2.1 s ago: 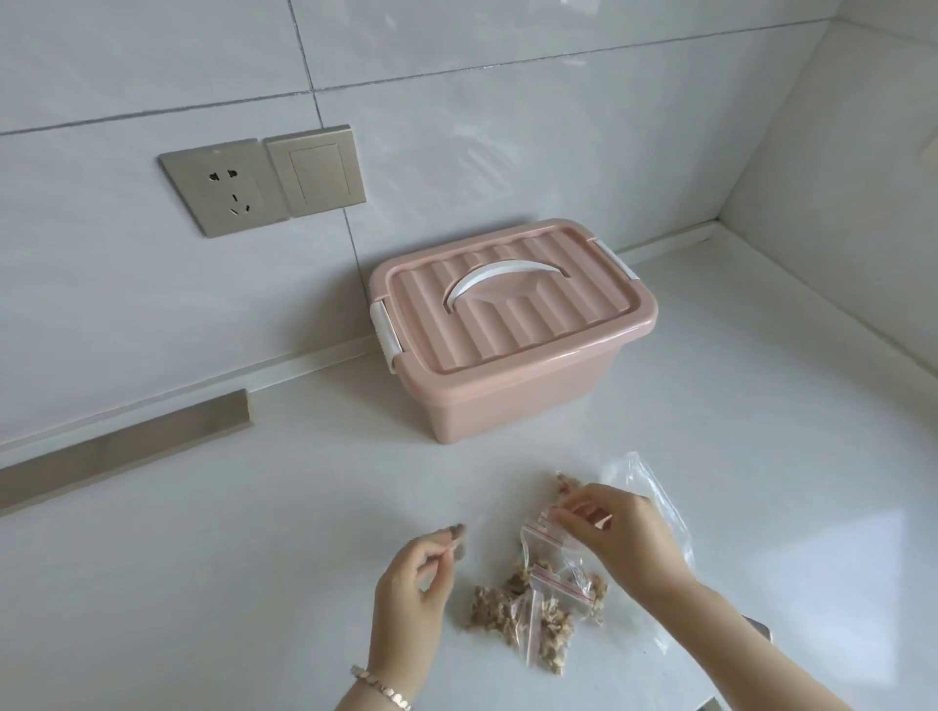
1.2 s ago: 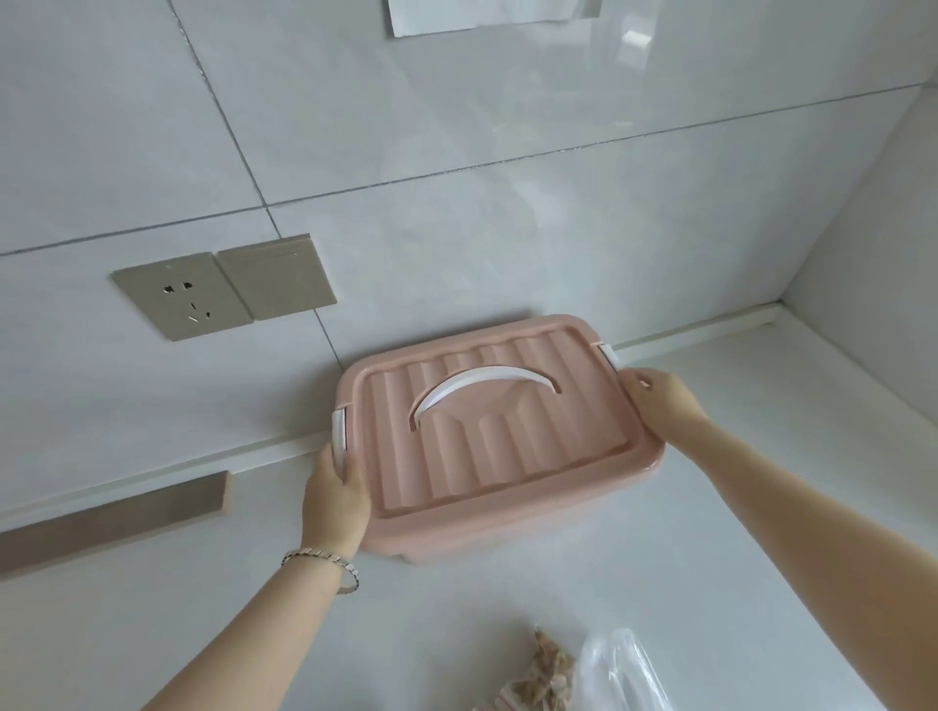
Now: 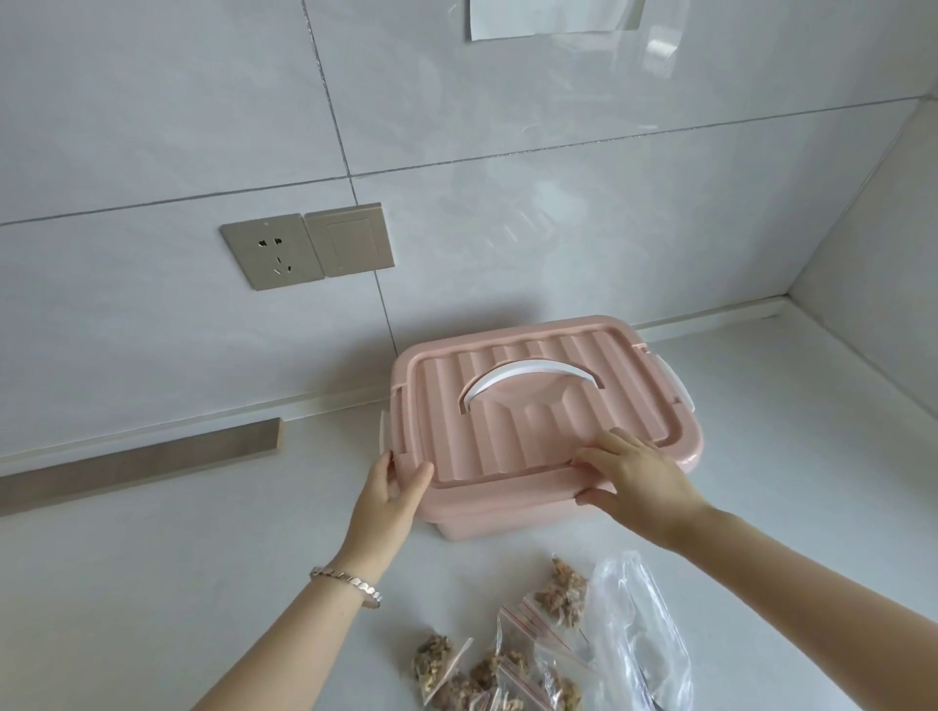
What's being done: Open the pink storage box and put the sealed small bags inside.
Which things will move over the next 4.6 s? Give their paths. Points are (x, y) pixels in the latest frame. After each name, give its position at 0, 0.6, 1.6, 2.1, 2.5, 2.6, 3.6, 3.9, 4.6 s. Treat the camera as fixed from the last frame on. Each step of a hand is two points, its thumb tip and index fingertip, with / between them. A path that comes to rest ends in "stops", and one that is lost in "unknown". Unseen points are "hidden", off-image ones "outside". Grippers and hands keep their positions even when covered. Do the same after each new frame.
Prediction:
pink lid with white handle: (539, 409) (769, 362) (823, 577) stops
pink storage box: (535, 491) (527, 433) (540, 423) stops
small zip bag of nuts: (437, 663) (437, 663) (437, 663) (443, 656) (488, 453) (490, 419) (469, 406) stops
small zip bag of nuts: (557, 683) (557, 683) (557, 683) (558, 661) (595, 418) (576, 397) (520, 398) stops
small zip bag of nuts: (513, 696) (513, 696) (513, 696) (513, 696) (513, 696) (513, 696) (513, 696) (513, 696) outside
left hand: (431, 460)/(404, 452) (435, 470)/(409, 447) (451, 575)/(443, 542) (435, 635)/(425, 654) (477, 423)/(474, 426) (476, 401)/(479, 407) (504, 525)/(516, 530) (483, 644)/(478, 604) (500, 637)/(498, 639)
right hand: (576, 496)/(572, 460) (767, 449)/(784, 424) (631, 599)/(618, 585) (577, 638)/(581, 657) (612, 402)/(608, 400) (587, 378)/(582, 378) (549, 482)/(536, 473) (541, 584)/(527, 567) (550, 681)/(542, 675)

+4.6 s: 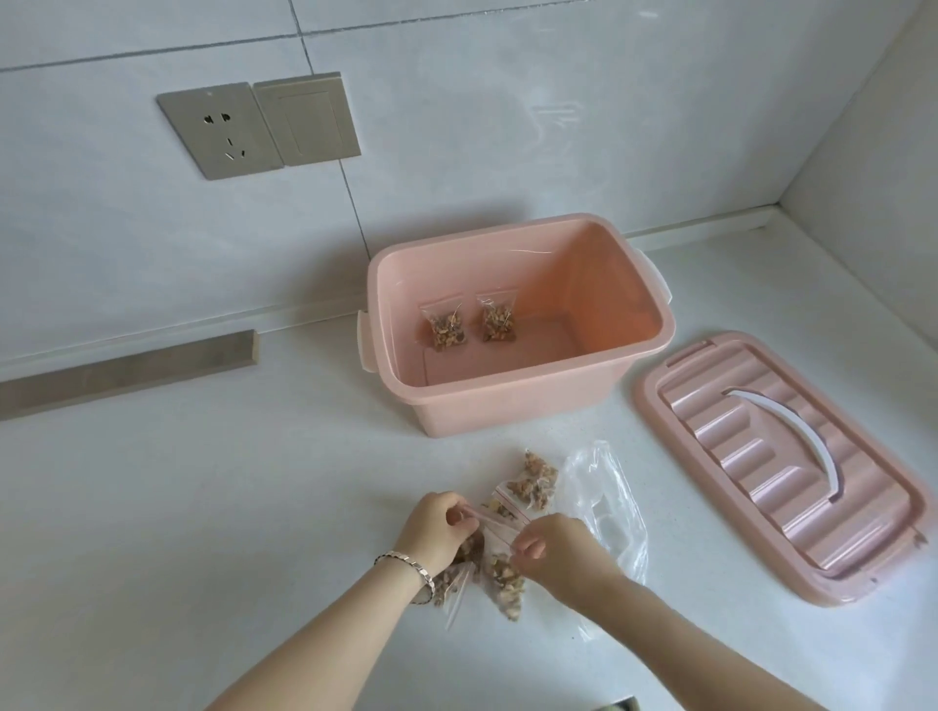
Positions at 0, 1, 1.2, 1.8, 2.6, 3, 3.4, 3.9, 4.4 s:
small zip bag of nuts: (472, 538) (456, 337) (455, 341) (453, 331) stops
small zip bag of nuts: (507, 579) (507, 328) (503, 336) (501, 324) stops
small zip bag of nuts: (447, 585) (447, 585) (447, 585) (447, 585) (422, 567) (430, 501) (449, 301) (467, 360) (464, 347)
small zip bag of nuts: (536, 475) (536, 475) (536, 475) (536, 475) (533, 478) (533, 469) (559, 308) (502, 350) (510, 342)
left hand: (473, 518)/(471, 519) (430, 330)/(444, 323) (440, 330)/(439, 324) (453, 478)/(464, 471) (435, 584)/(412, 564) (449, 506)/(439, 478) (462, 314)/(448, 286) (467, 363)/(461, 346) (442, 334)/(442, 320)
right hand: (517, 548)/(510, 544) (510, 310)/(507, 314) (510, 306)/(504, 304) (512, 426)/(497, 422) (517, 554)/(537, 519) (562, 459)/(558, 465) (590, 280)/(587, 279) (510, 320)/(508, 325) (532, 338)/(521, 335)

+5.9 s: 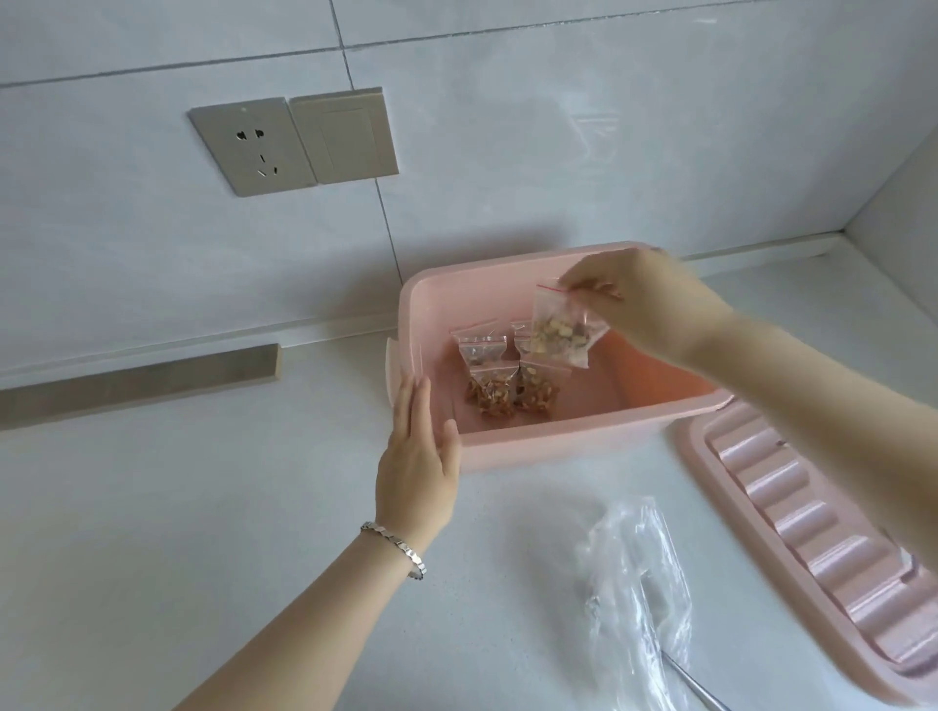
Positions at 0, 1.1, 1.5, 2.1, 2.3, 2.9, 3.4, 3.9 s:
pink lid with white handle: (821, 542) (862, 521) (884, 518) (709, 292) (594, 353) (568, 333) stops
small zip bag of nuts: (561, 328) (538, 402) (538, 402) hidden hidden hidden hidden hidden
left hand: (447, 416)/(424, 370) (528, 437)/(527, 425) (527, 437)/(528, 420) (439, 370)/(418, 329) (428, 365)/(391, 320) (414, 363)/(411, 344) (423, 365)/(373, 331) (420, 368)/(399, 351)
right hand: (576, 286)/(552, 285) (782, 552)/(804, 557) (802, 560)/(817, 568) (722, 443)/(717, 405) (652, 456)/(641, 427) (695, 328)/(694, 307) (697, 323)/(724, 298) (703, 324)/(698, 316)

